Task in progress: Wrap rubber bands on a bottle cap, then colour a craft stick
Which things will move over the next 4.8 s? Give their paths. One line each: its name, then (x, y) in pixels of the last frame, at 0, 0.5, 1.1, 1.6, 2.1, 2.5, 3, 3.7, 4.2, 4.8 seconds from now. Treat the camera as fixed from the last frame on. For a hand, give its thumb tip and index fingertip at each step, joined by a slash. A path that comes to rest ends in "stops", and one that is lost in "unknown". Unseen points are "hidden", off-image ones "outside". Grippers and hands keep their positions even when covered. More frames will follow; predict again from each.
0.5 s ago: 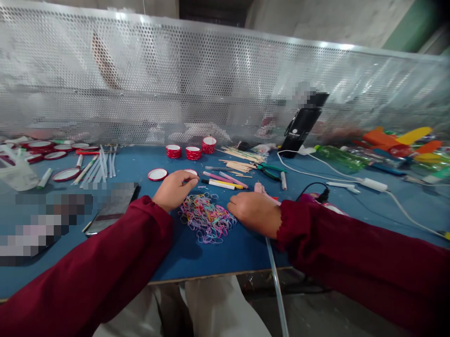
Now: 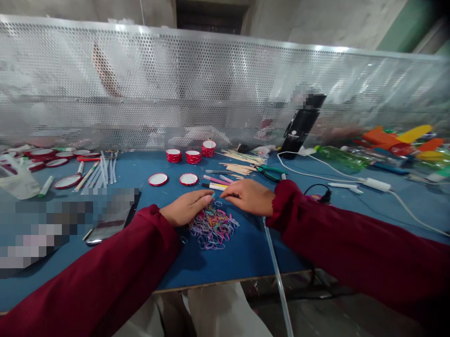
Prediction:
left hand: (210, 197)/(216, 194) (209, 191)/(216, 189) (200, 185)/(202, 177) (206, 186)/(201, 177) (199, 181)/(198, 178) (178, 165)/(184, 172) (190, 174)/(192, 177) (193, 175)/(195, 180) (194, 175)/(196, 181) (215, 190)/(219, 190)
right hand: (225, 198)/(218, 199) (224, 197)/(210, 196) (255, 181)/(252, 183) (250, 173)/(247, 175) (240, 169)/(244, 173) (257, 158)/(254, 160) (246, 177)/(245, 172) (244, 177)/(243, 172) (233, 167)/(233, 161) (219, 190)/(222, 195)

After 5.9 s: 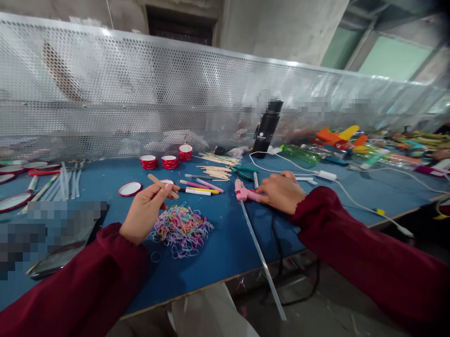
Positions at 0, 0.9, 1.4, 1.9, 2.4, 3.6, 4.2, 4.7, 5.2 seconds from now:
wooden craft stick: (162, 185) (189, 185) (187, 193) (184, 189) (189, 196) (179, 188) hidden hidden hidden
left hand: (173, 183)/(179, 190) (184, 197)/(182, 211) (182, 198)/(178, 210) (178, 188)/(172, 208) (191, 205)/(179, 220) (178, 192)/(177, 202) (159, 180)/(153, 203) (157, 180)/(150, 201) (152, 176)/(148, 199)
right hand: (257, 195)/(262, 198) (195, 171)/(201, 177) (188, 185)/(190, 188) (194, 177)/(194, 189) (197, 171)/(199, 190) (201, 172)/(207, 194) (214, 159)/(213, 180) (203, 175)/(203, 179) (203, 192)/(198, 192)

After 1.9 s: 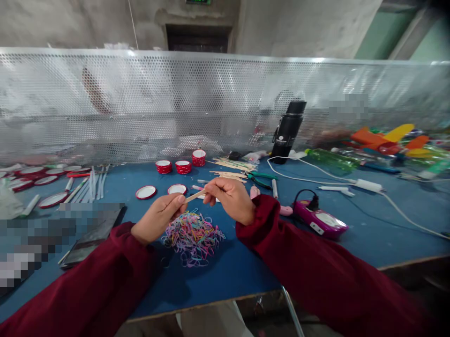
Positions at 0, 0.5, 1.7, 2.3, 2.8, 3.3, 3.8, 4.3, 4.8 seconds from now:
wooden craft stick: (194, 196) (199, 203) (190, 194) hidden hidden hidden hidden hidden hidden
left hand: (188, 194)/(182, 214) (201, 213)/(189, 227) (188, 198)/(188, 208) (170, 186)/(164, 209) (168, 185)/(161, 205) (164, 182)/(159, 204) (171, 178)/(164, 204) (169, 177)/(173, 205) (183, 186)/(177, 195)
right hand: (204, 184)/(205, 196) (208, 178)/(210, 197) (212, 179)/(218, 202) (225, 166)/(225, 188) (215, 182)/(215, 185) (215, 198)/(210, 198) (216, 197)/(213, 195) (216, 197)/(212, 193) (213, 193)/(213, 194)

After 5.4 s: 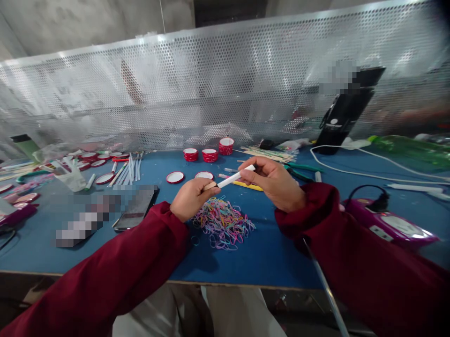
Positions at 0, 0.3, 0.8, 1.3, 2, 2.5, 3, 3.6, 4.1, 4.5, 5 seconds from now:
wooden craft stick: hidden hidden (194, 169) (208, 185) (206, 176) (217, 189) (232, 204) (238, 196) stops
white marker pen: (236, 176) (243, 182) (290, 146) (247, 173) (246, 170) (256, 171) (248, 177) (259, 173) stops
black marker cap: (214, 187) (217, 187) (221, 185) (225, 184) (234, 193) stops
smartphone with lit screen: (87, 221) (87, 221) (87, 221) (87, 221) (87, 221) (87, 221) (87, 221) (87, 221) (82, 226) (82, 232) (99, 222)
left hand: (221, 189)/(205, 197) (224, 192)/(217, 197) (206, 169)/(209, 179) (225, 186)/(221, 194) (210, 176)/(213, 182) (240, 190)/(239, 206) (236, 193)/(237, 213) (118, 194)/(111, 177) (85, 230)/(48, 209) (88, 239)/(37, 213) (101, 222)/(111, 211)
right hand: (237, 173)/(239, 172) (234, 173)/(239, 188) (289, 133)/(281, 145) (232, 181)/(233, 175) (232, 179)/(234, 171) (232, 181)/(245, 170) (232, 180)/(241, 173) (240, 174)/(249, 167) (241, 172)/(251, 164) stops

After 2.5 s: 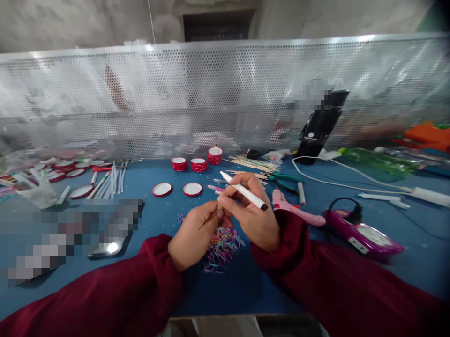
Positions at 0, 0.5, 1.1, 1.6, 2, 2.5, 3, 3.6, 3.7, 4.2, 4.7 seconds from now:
wooden craft stick: (205, 205) (220, 221) (226, 212) (227, 210) (227, 211) (227, 210) (227, 210) (229, 206) (229, 207) (210, 212) (199, 197)
white marker pen: (243, 190) (239, 194) (248, 189) (250, 187) (249, 188) (249, 187) (251, 187) (253, 183) (251, 182) (226, 188) (231, 189)
smartphone with lit screen: (52, 246) (52, 246) (52, 246) (44, 255) (43, 264) (66, 250) (79, 242) (47, 262) stops
left hand: (228, 207)/(228, 224) (224, 209)/(225, 230) (93, 215)/(86, 194) (51, 257)/(1, 234) (54, 268)/outside (71, 247)/(86, 232) (84, 242)/(90, 242) (78, 231)/(80, 232) (113, 218)/(116, 219) (206, 200)/(211, 203) (207, 191)/(211, 201)
right hand: (220, 197)/(233, 186) (220, 196)/(229, 188) (228, 189)/(236, 182) (228, 187)/(238, 179) (228, 188)/(237, 179) (228, 188)/(238, 178) (230, 186)/(240, 178) (232, 183)/(244, 175) (231, 183)/(241, 174) (209, 195)/(215, 186) (223, 186)/(218, 186)

